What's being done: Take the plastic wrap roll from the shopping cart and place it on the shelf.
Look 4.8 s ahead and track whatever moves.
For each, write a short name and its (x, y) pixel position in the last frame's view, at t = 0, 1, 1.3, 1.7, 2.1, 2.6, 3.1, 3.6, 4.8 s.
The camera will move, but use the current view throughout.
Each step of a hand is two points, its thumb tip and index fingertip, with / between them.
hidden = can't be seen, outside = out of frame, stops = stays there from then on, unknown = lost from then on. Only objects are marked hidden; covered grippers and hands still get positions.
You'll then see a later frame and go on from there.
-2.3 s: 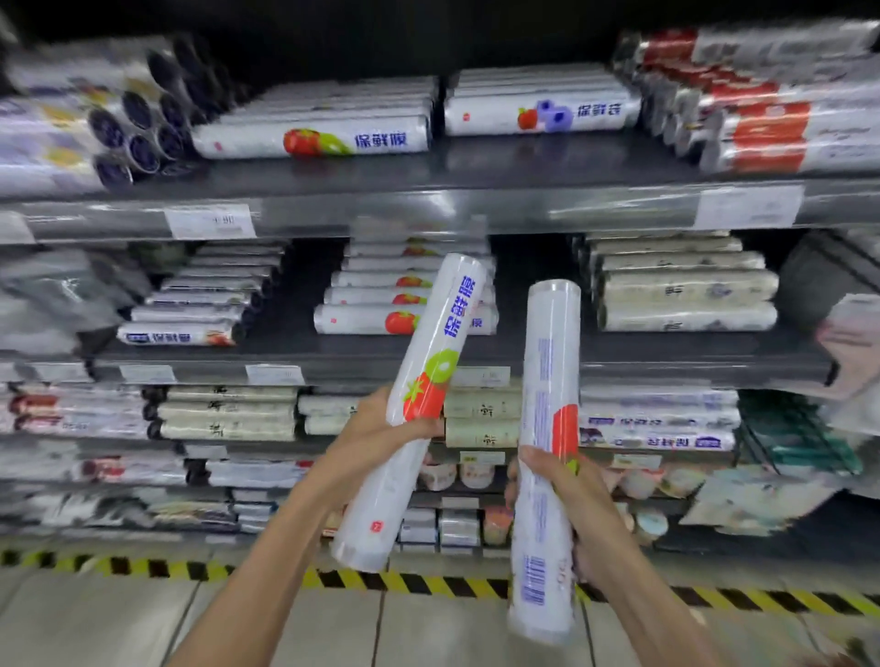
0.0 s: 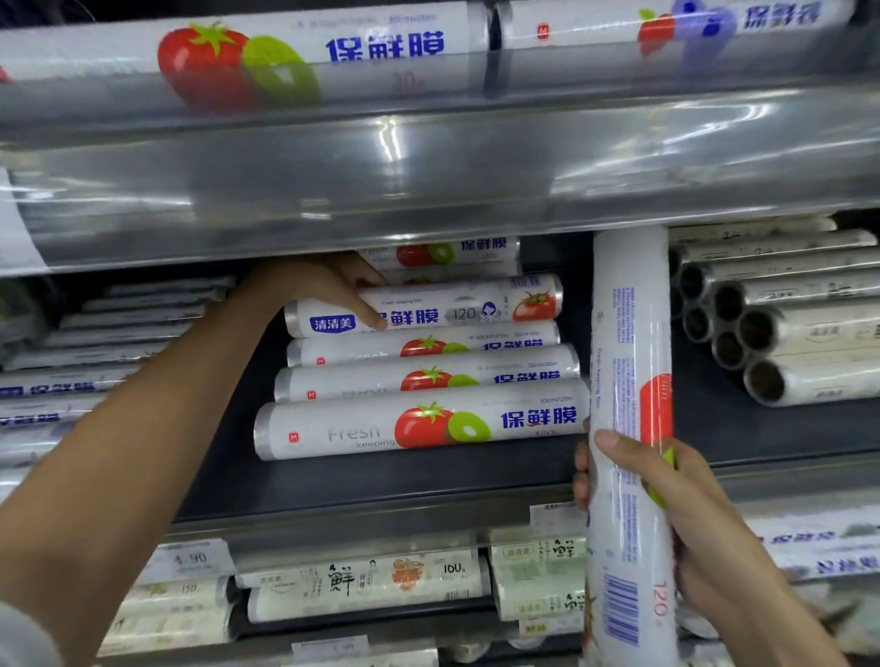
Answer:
white plastic wrap roll with tomato print: (424, 305) (413, 265) (419, 261) (416, 265) (414, 265) (384, 262) (384, 262) (384, 262) hidden
white plastic wrap roll with tomato print: (631, 454) (654, 467) (666, 461) (653, 455) (661, 460) (544, 341) (422, 284) (422, 283) (418, 296)
left hand: (384, 337)/(388, 302) (402, 298)/(391, 249) (409, 287)/(398, 243) (390, 285)/(391, 244) (393, 270)/(386, 231) (193, 487)/(190, 473) (212, 486)/(222, 473) stops
right hand: (599, 457)/(576, 463) (620, 465)/(595, 470) (629, 471)/(606, 467) (623, 462)/(594, 462) (623, 455)/(597, 459) (517, 373)/(507, 327) (438, 316)/(420, 257) (502, 302)/(498, 255) (521, 313)/(524, 281)

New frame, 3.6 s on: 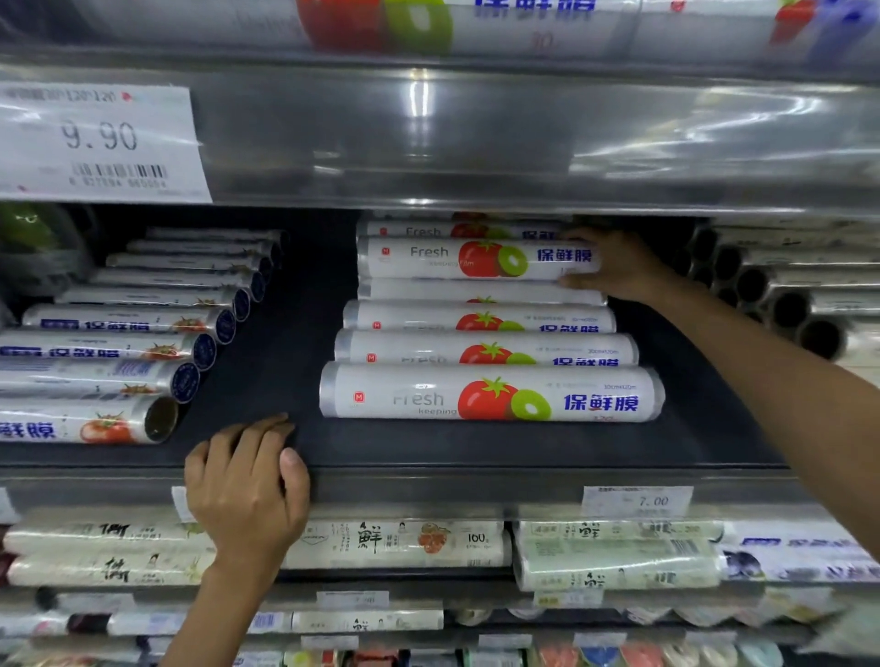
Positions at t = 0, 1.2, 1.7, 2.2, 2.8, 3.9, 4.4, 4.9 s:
left hand: (280, 437)/(281, 426) (285, 432)/(286, 425) outside outside unknown
right hand: (558, 285)/(558, 237) (587, 297)/(591, 265) outside unknown

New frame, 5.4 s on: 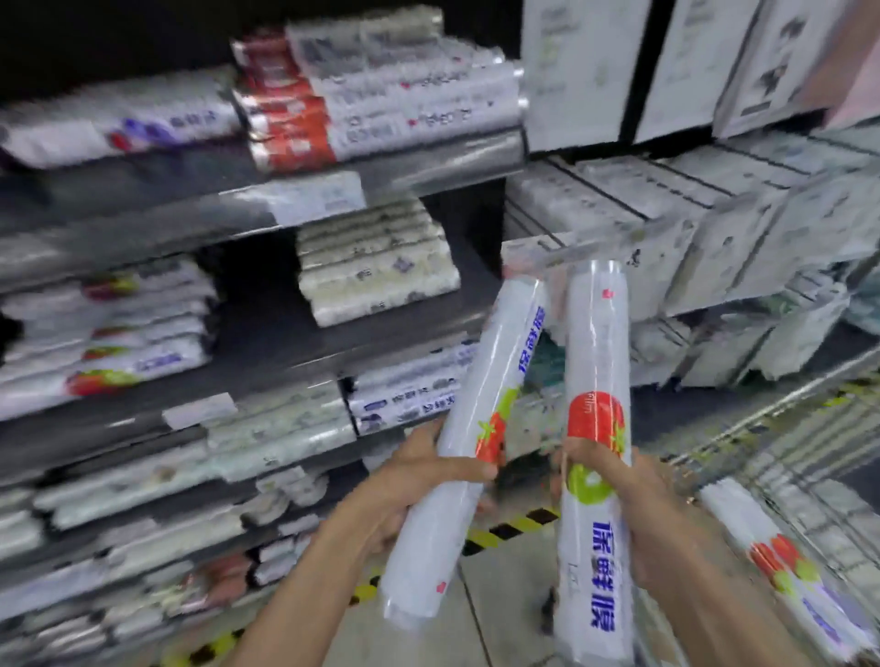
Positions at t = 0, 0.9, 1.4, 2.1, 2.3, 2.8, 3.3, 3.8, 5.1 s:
white plastic wrap roll with tomato print: (465, 451) (20, 461) (27, 369) (118, 297) (123, 296) (125, 296) (87, 308) stops
white plastic wrap roll with tomato print: (597, 465) (144, 411) (107, 414) (62, 422) (68, 414) (55, 409) (71, 401) (74, 338) (72, 331)
left hand: (503, 491)/(490, 448) (6, 440)/(51, 439) (9, 404)/(20, 368) (84, 330)/(89, 288) (92, 326)/(94, 288) (79, 325)/(73, 289) outside outside outside
right hand: (562, 466)/(560, 462) (97, 418)/(129, 417) (75, 414)/(112, 409) (52, 429)/(97, 415) (64, 420)/(92, 410) (46, 421)/(91, 409) (61, 405)/(92, 400) (111, 363)/(112, 320) (156, 328)/(153, 292)

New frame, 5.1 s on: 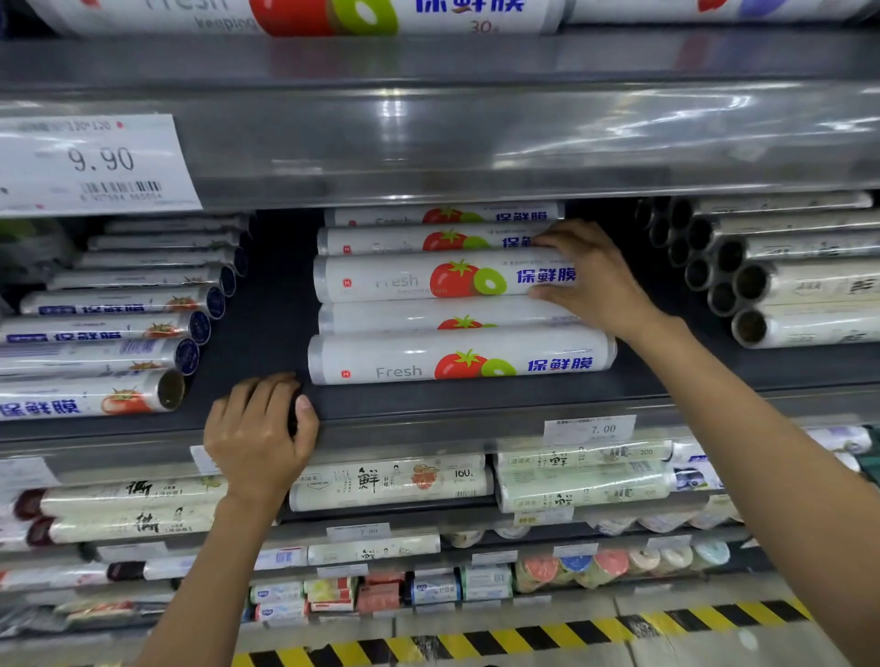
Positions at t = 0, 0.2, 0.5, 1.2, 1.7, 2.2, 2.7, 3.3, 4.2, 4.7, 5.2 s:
left hand: (289, 384)/(284, 384) (289, 383)/(284, 384) (289, 385)/(283, 385) (289, 383)/(284, 384) (456, 480)/(467, 475) outside outside outside outside outside unknown
right hand: (533, 295)/(538, 244) (534, 290)/(538, 241) (533, 289)/(538, 241) (530, 290)/(538, 237) (721, 575)/(697, 539) outside unknown

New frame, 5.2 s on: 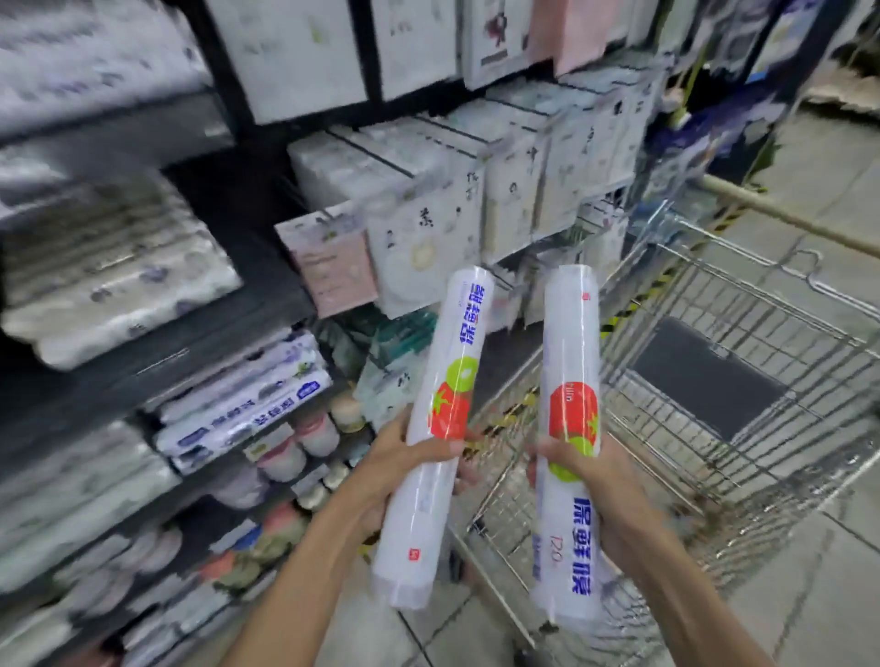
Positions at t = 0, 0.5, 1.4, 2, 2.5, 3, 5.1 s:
white plastic wrap roll with tomato print: (435, 437) outside outside outside outside outside outside
white plastic wrap roll with tomato print: (569, 443) (60, 633) outside outside outside outside outside
left hand: (472, 466)/(458, 423) outside outside outside outside outside outside
right hand: (522, 463)/(539, 442) outside/(44, 635) outside outside outside outside outside

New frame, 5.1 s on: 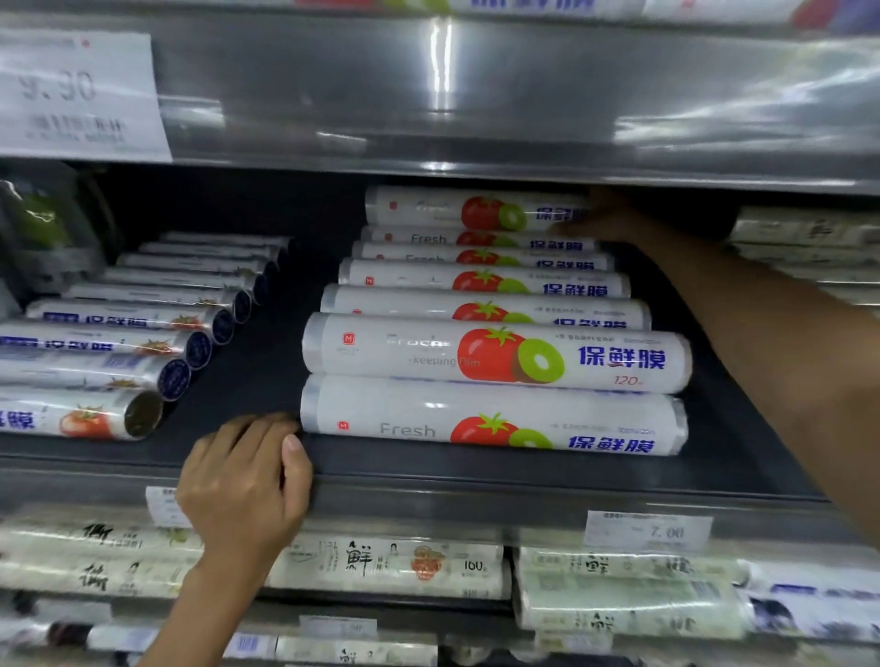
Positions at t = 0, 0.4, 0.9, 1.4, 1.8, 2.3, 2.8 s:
left hand: (280, 422)/(289, 429) (276, 423)/(283, 428) (277, 423)/(285, 431) (283, 414)/(285, 431) (329, 362)/(317, 328) (326, 378)/(311, 343) (315, 393)/(303, 357)
right hand: (552, 234)/(550, 204) (549, 233)/(569, 197) (545, 228)/(566, 200) (652, 218)/(645, 216) (663, 388)/(641, 389) (657, 388)/(643, 379) (681, 412)/(675, 389)

